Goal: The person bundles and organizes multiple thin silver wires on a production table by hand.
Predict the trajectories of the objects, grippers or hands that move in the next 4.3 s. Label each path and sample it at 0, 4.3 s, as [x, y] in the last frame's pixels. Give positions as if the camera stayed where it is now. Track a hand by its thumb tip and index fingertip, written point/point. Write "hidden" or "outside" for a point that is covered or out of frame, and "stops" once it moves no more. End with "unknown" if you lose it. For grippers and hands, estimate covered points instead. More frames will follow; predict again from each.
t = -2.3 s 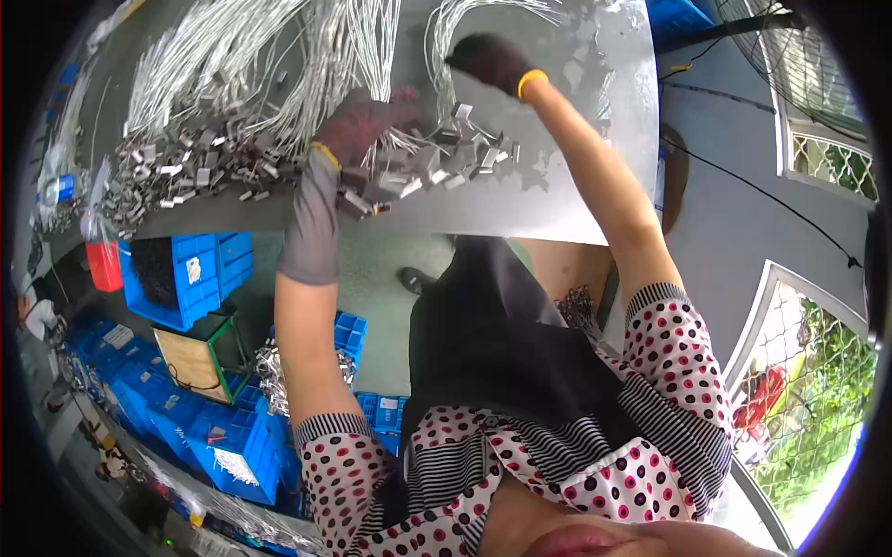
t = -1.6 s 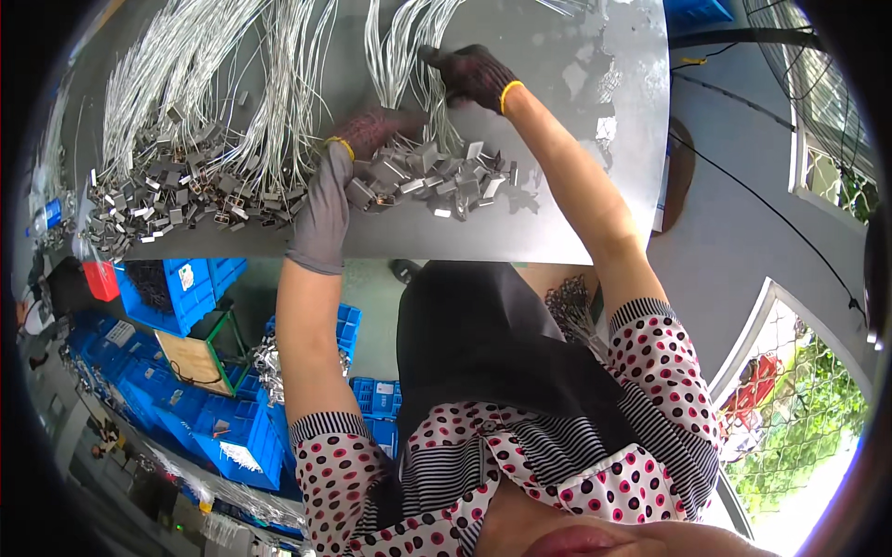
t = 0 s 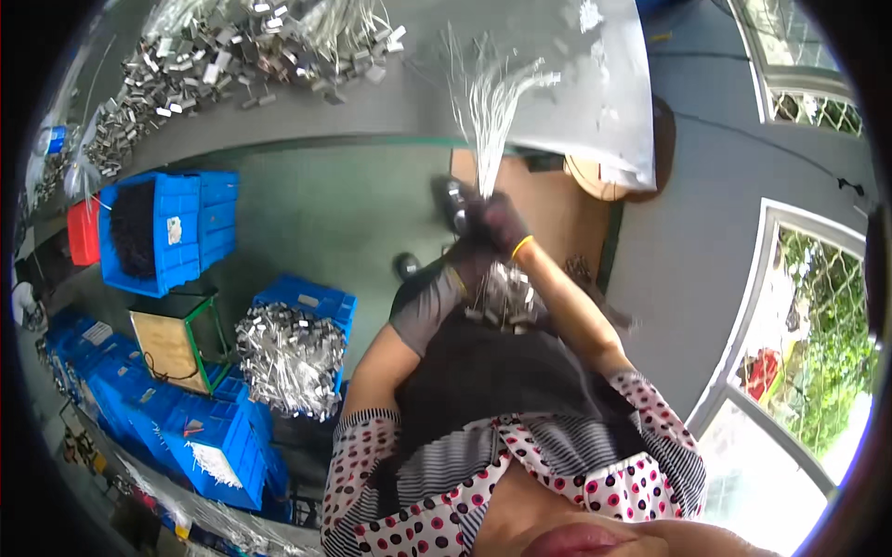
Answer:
silver wire bundle with metal tabs: [489, 188] [557, 147]
left hand: [510, 243]/[517, 229] [533, 176]/[521, 170]
right hand: [476, 196]/[470, 193] [548, 98]/[537, 103]

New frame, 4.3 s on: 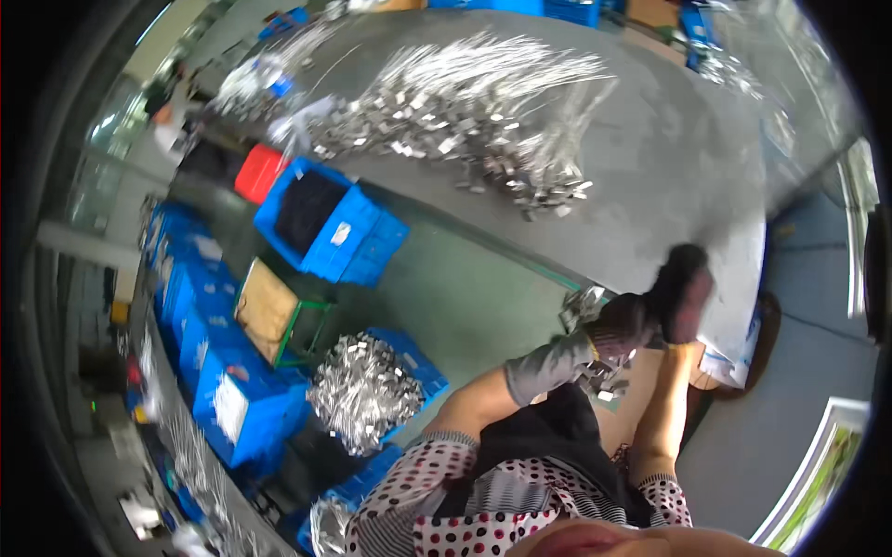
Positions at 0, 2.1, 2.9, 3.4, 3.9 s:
silver wire bundle with metal tabs: [655, 306] [592, 316] [638, 335] [606, 316] [599, 315]
left hand: [632, 328]/[625, 322] [592, 354]/[597, 351] [626, 352]/[635, 353] [585, 354]/[590, 340] [600, 364]/[603, 356]
right hand: [653, 263]/[646, 265] [587, 328]/[592, 324] [636, 303]/[628, 298] [590, 302]/[599, 290] [595, 319]/[599, 313]

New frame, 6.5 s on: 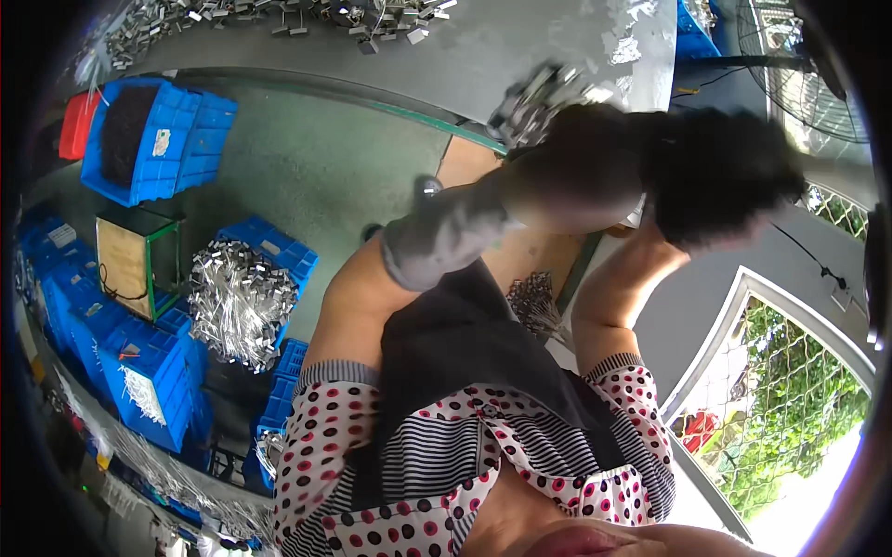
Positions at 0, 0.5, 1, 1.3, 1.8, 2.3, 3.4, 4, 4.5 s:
silver wire bundle with metal tabs: [641, 146] [538, 115] [496, 153] [498, 155] [615, 139] [489, 111] [516, 140] [480, 131] [485, 150]
left hand: [643, 182]/[666, 156] [523, 166]/[522, 151] [461, 207]/[472, 203] [496, 217]/[510, 205] [579, 178]/[585, 156] [485, 175]/[487, 158] [513, 196]/[514, 205] [476, 188]/[476, 174] [484, 207]/[482, 212]
right hand: [762, 192]/[750, 145] [552, 68]/[522, 78] [473, 156]/[485, 158] [487, 143]/[492, 155] [676, 124]/[670, 104] [498, 86]/[477, 96] [535, 123]/[502, 127] [485, 121]/[464, 134] [491, 134]/[471, 149]

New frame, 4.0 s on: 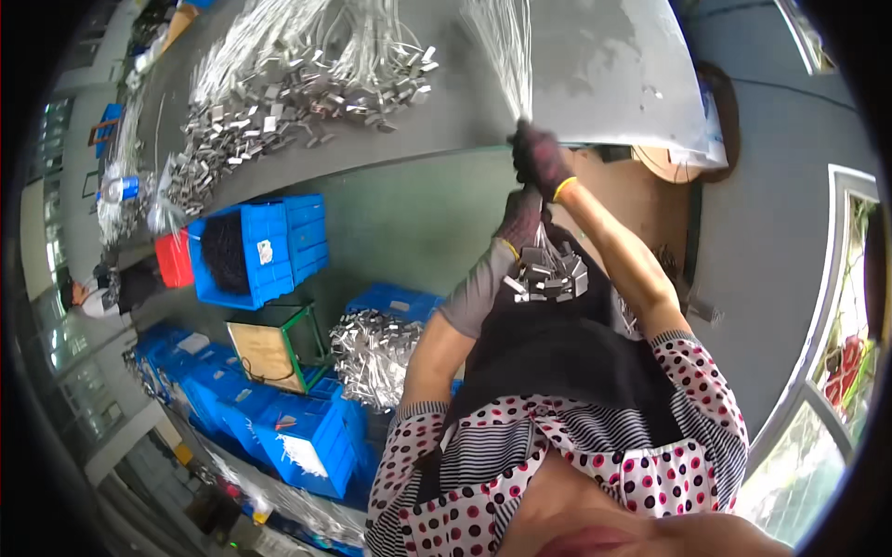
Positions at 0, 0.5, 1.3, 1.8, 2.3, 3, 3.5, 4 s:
silver wire bundle with metal tabs: [527, 146] [542, 159] [606, 107] [530, 151] [555, 170] [570, 148] [569, 162] [559, 149]
left hand: [549, 199]/[544, 185] [564, 213]/[565, 218] [594, 150]/[603, 146] [548, 198]/[555, 199] [556, 221]/[557, 210] [584, 204]/[591, 213] [573, 229]/[572, 214] [556, 202]/[555, 192]
right hand: [523, 137]/[512, 156] [539, 144]/[530, 164] [596, 61]/[575, 63] [529, 127]/[526, 137] [531, 168]/[537, 160] [563, 134]/[550, 145] [538, 154]/[528, 167] [528, 149]/[536, 147]

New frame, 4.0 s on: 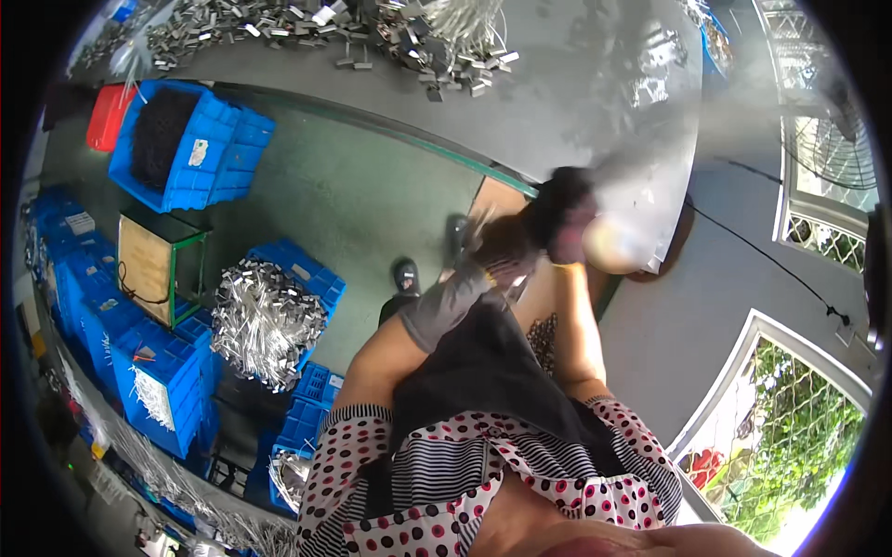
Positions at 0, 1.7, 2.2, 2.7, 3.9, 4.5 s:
silver wire bundle with metal tabs: hidden hidden [286, 313] [285, 310] [259, 294] [278, 295]
left hand: [535, 243]/[537, 234] [365, 260]/[359, 260] [279, 324]/[271, 332] [271, 316]/[265, 318] [262, 296]/[253, 294] [313, 267]/[306, 273]
right hand: [545, 189]/[547, 190] outside [260, 273]/[260, 273] [264, 289]/[265, 284] [275, 294]/[268, 293] [248, 313]/[216, 313]

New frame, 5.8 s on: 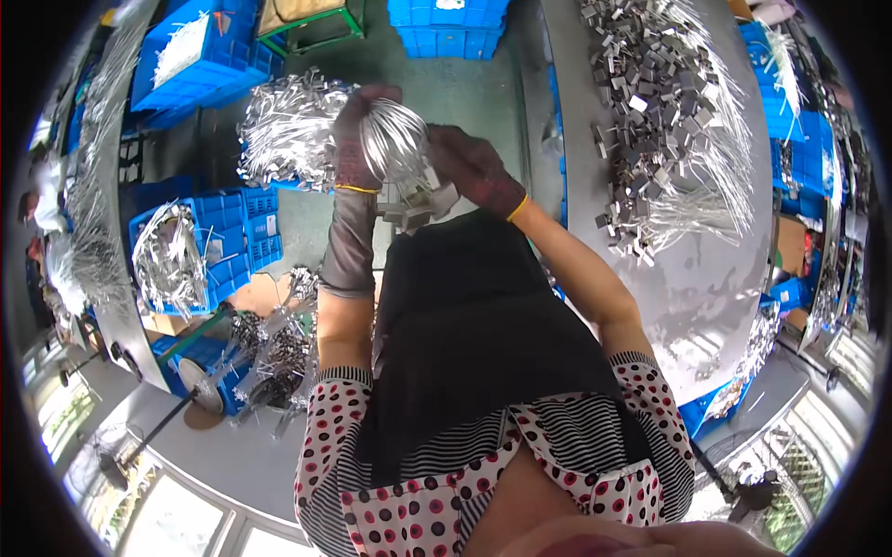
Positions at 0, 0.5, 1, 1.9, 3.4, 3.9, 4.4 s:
silver wire bundle with metal tabs: [394, 146] [368, 214] [342, 141] [398, 133] [306, 114] [343, 119] [342, 109]
left hand: [349, 98]/[365, 97] [434, 224]/[436, 198] [283, 149]/[289, 136] [405, 112]/[401, 92] [300, 115]/[295, 95] [356, 116]/[337, 89] [370, 115]/[361, 88]
right hand: [431, 155]/[422, 145] [395, 232]/[385, 223] [516, 214]/[524, 206] [365, 165]/[372, 177] [346, 162]/[355, 135] [329, 176]/[321, 172] [327, 186]/[321, 180]

